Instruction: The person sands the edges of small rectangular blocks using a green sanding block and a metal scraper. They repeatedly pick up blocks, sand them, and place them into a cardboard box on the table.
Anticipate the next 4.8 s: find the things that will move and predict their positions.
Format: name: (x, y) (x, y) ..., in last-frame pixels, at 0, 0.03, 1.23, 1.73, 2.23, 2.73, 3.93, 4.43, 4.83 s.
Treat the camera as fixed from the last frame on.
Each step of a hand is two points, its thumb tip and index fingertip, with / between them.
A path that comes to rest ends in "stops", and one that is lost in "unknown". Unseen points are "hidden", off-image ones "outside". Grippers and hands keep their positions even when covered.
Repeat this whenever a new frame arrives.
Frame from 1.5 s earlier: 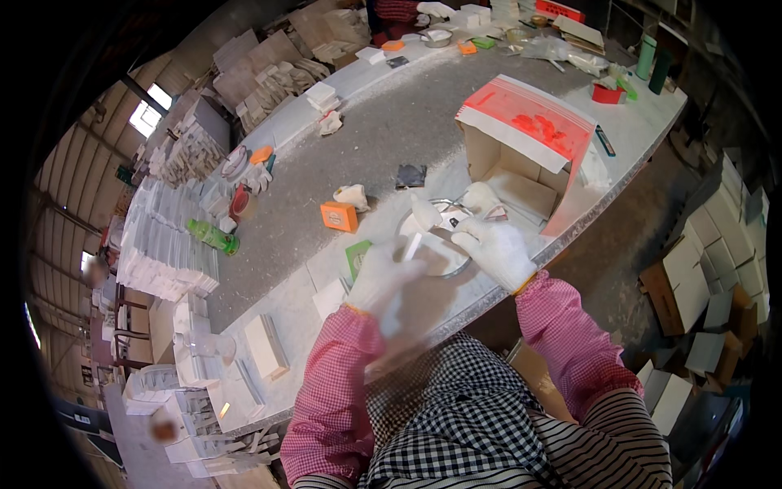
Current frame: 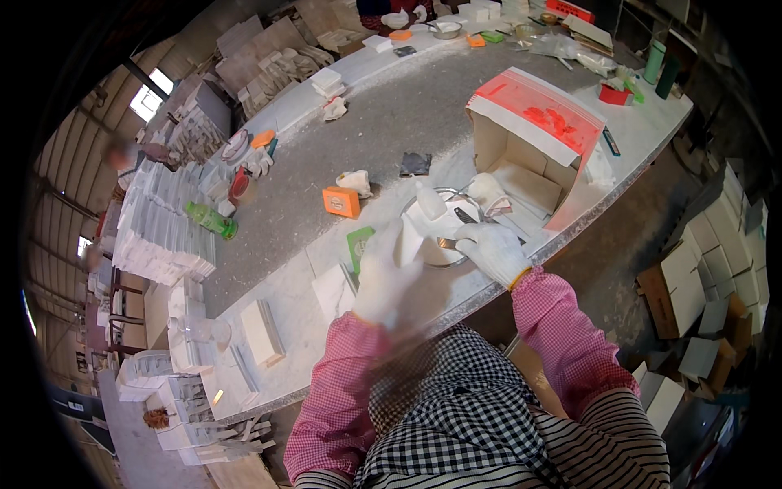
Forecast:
white rectangular marble tile: (408, 244) (408, 245) (381, 285) (383, 277) (336, 276) (309, 295) (350, 346) stops
flat metal scraper blade: (450, 243) (450, 243) (436, 265) (437, 271) (450, 269) (341, 360) (380, 325) stops
left hand: (414, 256)/(396, 220) (414, 256)/(396, 220) (396, 290)/(387, 272) (398, 285)/(385, 268) (352, 283)/(343, 268) (326, 304)/(312, 282) (384, 346)/(350, 319) (379, 340)/(362, 312) (380, 339)/(367, 311)
right hand: (459, 244)/(456, 239) (460, 244)/(457, 240) (448, 281)/(447, 264) (453, 280)/(455, 271) (451, 277)/(454, 270) (359, 368)/(362, 367) (395, 331)/(397, 328) (389, 334)/(390, 328) (388, 332)/(395, 330)

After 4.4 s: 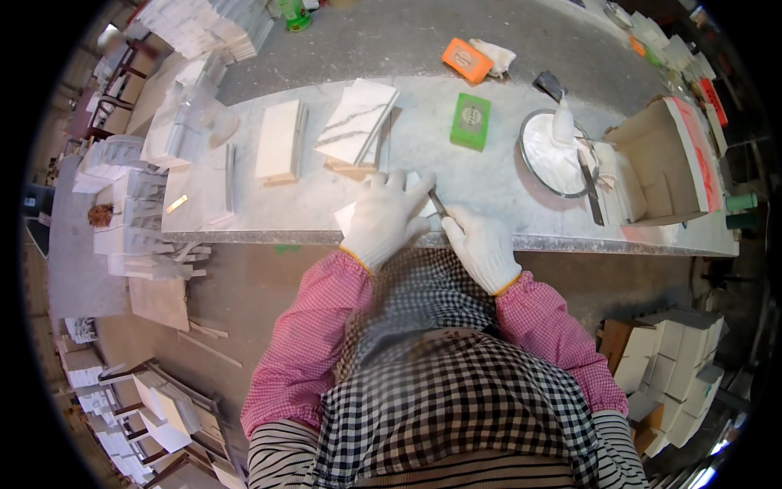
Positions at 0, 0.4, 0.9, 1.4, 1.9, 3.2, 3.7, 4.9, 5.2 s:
right hand: (447, 221)/(447, 215) (448, 218)/(452, 220) (445, 221)/(449, 221) (446, 217)/(449, 220) (462, 213)/(460, 213) (450, 217)/(455, 224) (450, 214)/(453, 216) (453, 213)/(457, 217) (448, 218)/(454, 222)

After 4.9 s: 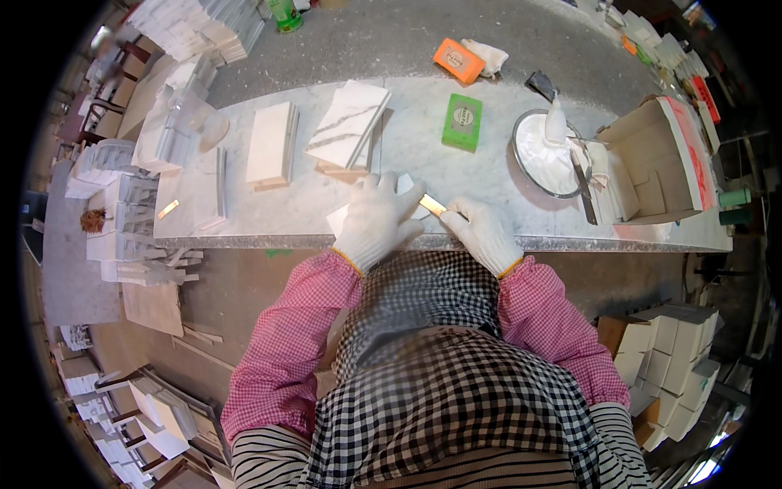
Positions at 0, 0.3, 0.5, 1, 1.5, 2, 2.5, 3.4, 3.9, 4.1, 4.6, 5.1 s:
white rectangular marble tile: (378, 209) (376, 210) (377, 208) (399, 208) (433, 229) stops
flat metal scraper blade: (434, 207) (431, 211) (430, 212) (452, 185) (435, 181) (433, 182) (431, 180) (432, 178) (426, 173) (423, 170) (429, 176) (429, 175)
left hand: (416, 225)/(420, 187) (417, 226)/(422, 187) (415, 225)/(421, 185) (423, 193)/(396, 177) (422, 198)/(408, 189) (421, 198)/(408, 178) stops
right hand: (446, 215)/(450, 220) (441, 220)/(446, 224) (438, 222)/(446, 229) (458, 204)/(458, 206) (446, 199)/(447, 199) (446, 199)/(446, 199) (441, 199)/(447, 203) (441, 196)/(446, 201) (434, 187)/(441, 192) (433, 184)/(439, 189) (439, 194)/(444, 198) (439, 191)/(442, 196)

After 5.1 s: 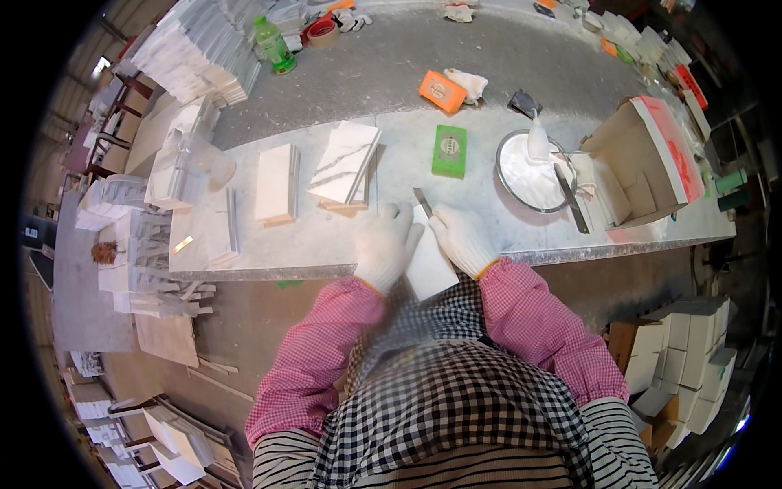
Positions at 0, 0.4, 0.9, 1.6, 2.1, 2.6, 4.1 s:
white rectangular marble tile: (426, 256) (427, 259) (430, 253) (403, 229) (405, 231) (403, 235) (423, 267)
flat metal scraper blade: (423, 203) (421, 204) (454, 211) (451, 222) (439, 217) (437, 202) (432, 210)
left hand: (416, 226)/(407, 212) (417, 228)/(409, 212) (444, 241)/(399, 214) (406, 266)/(400, 218) (406, 267)/(401, 223) (402, 268)/(388, 208) (423, 302)/(413, 235)
right hand: (433, 217)/(437, 222) (429, 217)/(433, 219) (462, 224)/(463, 226) (461, 236)/(463, 232) (452, 229)/(456, 228) (457, 218)/(453, 226) (445, 232)/(440, 246)

